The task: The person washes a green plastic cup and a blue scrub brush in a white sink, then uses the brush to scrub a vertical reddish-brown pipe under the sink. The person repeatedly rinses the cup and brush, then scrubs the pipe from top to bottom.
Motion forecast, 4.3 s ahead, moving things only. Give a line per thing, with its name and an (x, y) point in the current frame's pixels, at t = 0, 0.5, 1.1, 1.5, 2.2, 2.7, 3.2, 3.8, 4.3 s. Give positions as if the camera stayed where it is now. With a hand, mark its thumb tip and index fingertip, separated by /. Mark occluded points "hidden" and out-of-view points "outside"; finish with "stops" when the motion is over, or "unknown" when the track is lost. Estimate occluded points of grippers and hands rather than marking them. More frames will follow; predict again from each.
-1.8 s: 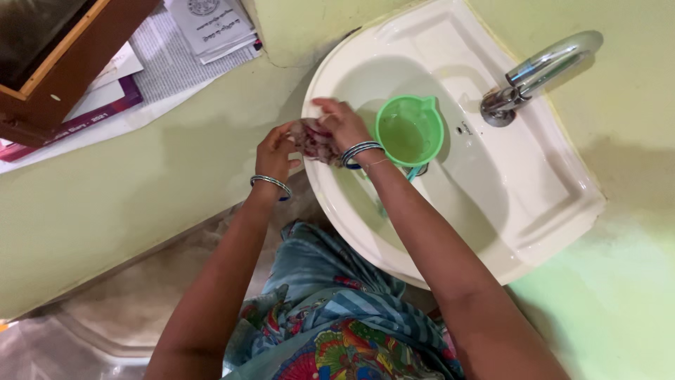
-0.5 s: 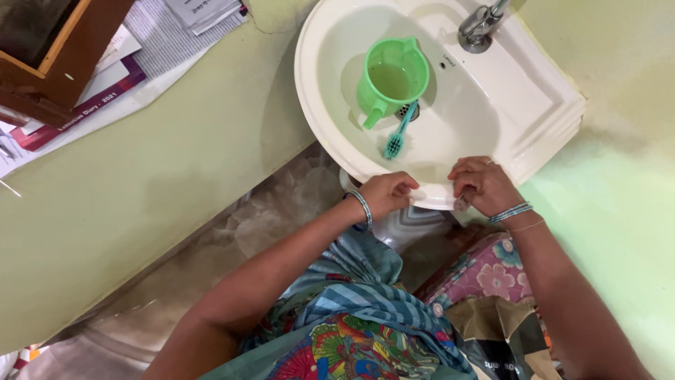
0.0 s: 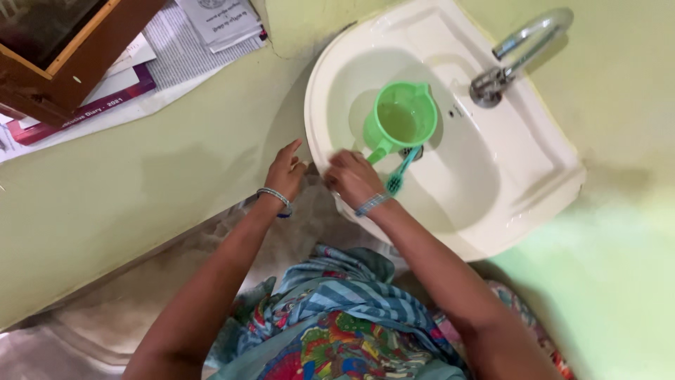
green plastic mug: (404, 116) (404, 116) (404, 116) (400, 125) (410, 132) stops
brownish patterned cloth: (324, 176) (365, 98) (385, 136) (384, 139) (426, 119) (436, 110) (433, 114) (402, 149) (408, 151)
left hand: (304, 162)/(299, 139) (314, 153)/(310, 134) (362, 161)/(367, 147) (382, 161)/(360, 135) (406, 148)/(398, 111) (401, 97)/(406, 91) (419, 80)/(418, 77) (398, 148)/(398, 142) (404, 145)/(402, 142)
right hand: (333, 185)/(330, 183) (373, 112)/(372, 87) (390, 150)/(388, 144) (386, 155)/(384, 146) (449, 84)/(445, 76) (504, 81)/(499, 64) (484, 96)/(481, 90) (400, 144)/(398, 137) (421, 148)/(414, 132)

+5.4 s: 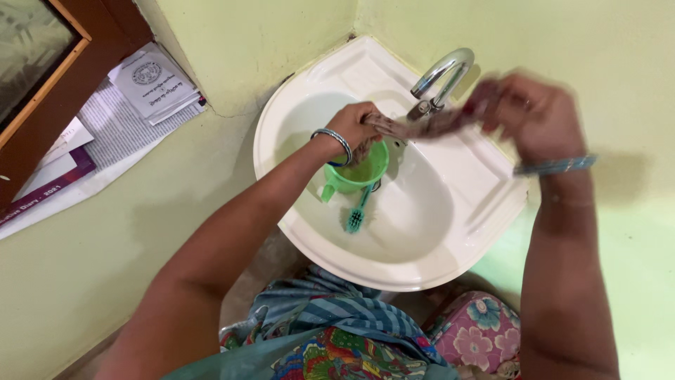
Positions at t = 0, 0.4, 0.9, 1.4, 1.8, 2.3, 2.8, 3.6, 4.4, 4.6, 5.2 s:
brownish patterned cloth: (417, 128) (407, 142) (384, 161) (369, 158) (356, 193) (374, 147) (358, 171) (378, 138) (357, 150) (328, 148) (328, 155)
left hand: (380, 131)/(379, 126) (414, 122)/(417, 116) (353, 152)/(362, 151) (383, 167)/(381, 167) (375, 193)/(367, 190) (368, 152)/(366, 141) (378, 161)/(373, 169) (370, 136)/(369, 129) (343, 160)/(344, 147) (335, 162)/(323, 151) (340, 171)/(332, 163)
right hand: (490, 104)/(480, 100) (394, 170)/(400, 139) (393, 159)/(389, 140) (394, 156)/(388, 129) (368, 173)/(365, 155) (368, 158)/(375, 140) (393, 170)/(377, 136) (375, 142)/(378, 131) (403, 168)/(403, 143) (443, 172)/(438, 143) (422, 180)/(415, 168)

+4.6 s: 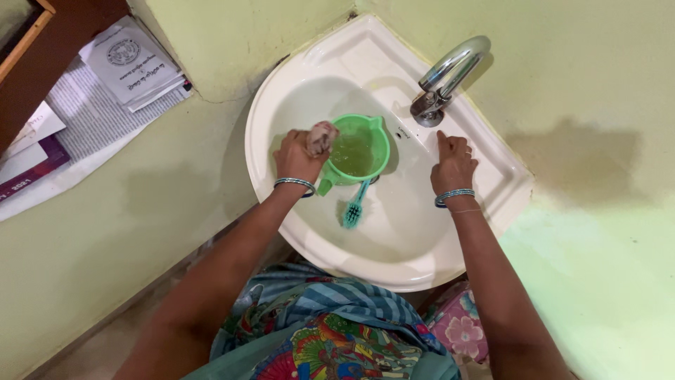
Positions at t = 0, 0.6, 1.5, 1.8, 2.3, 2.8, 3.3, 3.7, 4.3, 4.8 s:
green plastic mug: (356, 149) (358, 154) (315, 155) (314, 147) (297, 136) (300, 109) (310, 88) (317, 79) (309, 112) (314, 114)
blue scrub brush: (358, 203) (358, 203) (358, 203) (358, 203) (360, 201) (374, 206) (433, 180) (450, 168) (425, 184) (425, 187)
brownish patterned cloth: (321, 138) (321, 145) (366, 122) (344, 92) (361, 124) (366, 145) (375, 146) (392, 121) (360, 144) (362, 144)
left hand: (328, 153)/(316, 141) (334, 162)/(325, 153) (347, 122)/(344, 116) (323, 99)/(321, 90) (339, 115)/(338, 108) (347, 127)/(345, 121) (360, 124)/(353, 116) (372, 103)/(365, 97) (339, 131)/(339, 124) (346, 129)/(347, 122)
right hand: (441, 165)/(437, 134) (419, 173)/(412, 160) (364, 162)/(357, 153) (394, 175)/(390, 167) (369, 194)/(355, 186) (383, 201)/(379, 201) (423, 172)/(430, 162) (452, 157)/(454, 150) (428, 185)/(429, 183) (424, 189)/(429, 183)

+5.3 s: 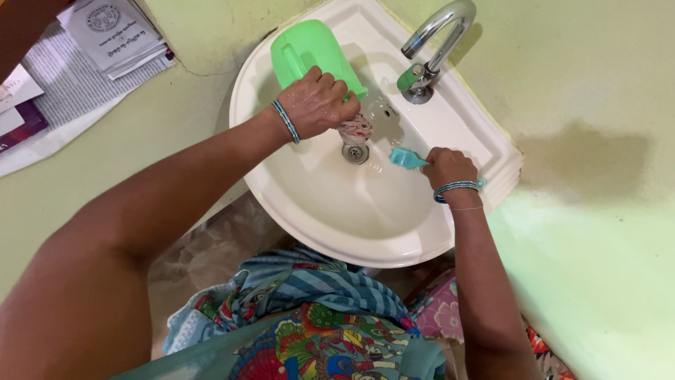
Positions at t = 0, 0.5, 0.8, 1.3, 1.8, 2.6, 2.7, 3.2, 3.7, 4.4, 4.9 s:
green plastic mug: (313, 65) (316, 44) (319, 34) (313, 56) (338, 114) (359, 137) (359, 135) (371, 132) stops
blue scrub brush: (424, 164) (428, 155) (433, 146) (429, 155) (406, 189) (390, 193) stops
brownish patterned cloth: (354, 129) (357, 122) (361, 114) (358, 110) (291, 83) (315, 128) (311, 127) (304, 117) (318, 114) (304, 128) (332, 125)
chrome tap handle: (416, 81) (416, 81) (416, 81) (416, 81) (416, 81) (416, 81) (416, 81) (430, 73) (421, 64) (418, 72) (418, 72)
left hand: (340, 110)/(343, 98) (343, 97)/(347, 89) (345, 84)/(352, 76) (340, 89)/(343, 79) (304, 100)/(293, 90) (331, 139)/(325, 140) (329, 137)/(323, 137) (321, 129)/(313, 129) (328, 125)/(324, 128) (313, 138)/(308, 142) (337, 138)/(333, 139)
right hand: (423, 170)/(428, 165) (426, 161)/(432, 157) (430, 151)/(438, 148) (427, 160)/(432, 155) (416, 189)/(409, 188) (423, 157)/(419, 147) (429, 136)/(431, 106) (406, 119)/(443, 72) (418, 96)/(415, 54) (427, 131)/(420, 87) (404, 186)/(405, 166)

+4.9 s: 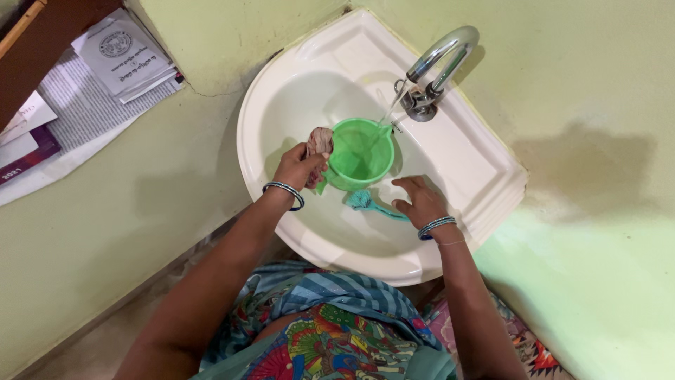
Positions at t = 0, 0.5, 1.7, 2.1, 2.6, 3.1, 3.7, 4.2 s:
blue scrub brush: (381, 208) (381, 208) (342, 163) (319, 164) (298, 143) (312, 152) (317, 147) (318, 148)
brownish patterned cloth: (320, 144) (305, 155) (264, 155) (291, 161) (294, 162) (308, 173) (315, 166) (318, 167)
left hand: (325, 157)/(321, 157) (311, 166)/(309, 168) (289, 156)/(281, 163) (311, 166)/(311, 163) (310, 175)/(307, 164) (323, 182)/(316, 169) (326, 177)/(319, 164) (332, 178)/(323, 167)
right hand: (395, 202)/(395, 183) (404, 200)/(400, 192) (359, 182)/(351, 172) (322, 196)/(319, 176) (373, 174)/(369, 163) (412, 92)/(407, 77) (390, 88)/(390, 89) (390, 92)/(393, 88)

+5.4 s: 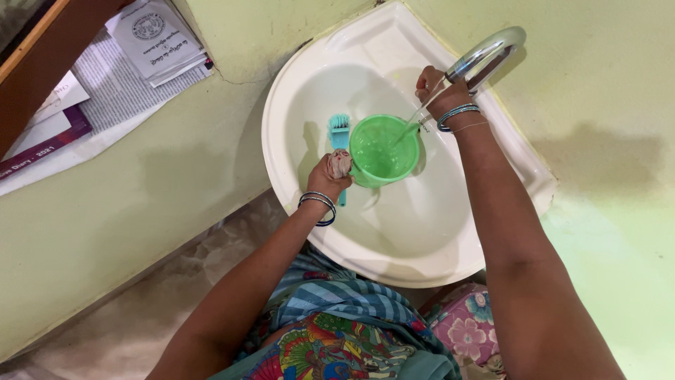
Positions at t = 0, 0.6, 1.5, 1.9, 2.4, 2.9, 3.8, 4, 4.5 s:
blue scrub brush: (340, 145) (340, 144) (353, 146) (355, 147) (353, 149) (354, 149) (359, 149) (359, 149) (351, 151)
brownish patterned cloth: (339, 165) (339, 164) (349, 168) (348, 168) (347, 170) (348, 170) (352, 169) (352, 170) (345, 170)
chrome tap handle: hidden hidden (421, 87) (420, 85) (421, 88) (426, 91) (436, 97) (438, 99) (438, 104)
right hand: (418, 94)/(424, 87) (423, 93)/(425, 90) (416, 89)/(418, 80) (419, 94)/(417, 77) (417, 97)/(423, 89) (416, 95)/(421, 90) (435, 89)/(441, 87) (456, 96)/(455, 95) (441, 136)/(447, 127)

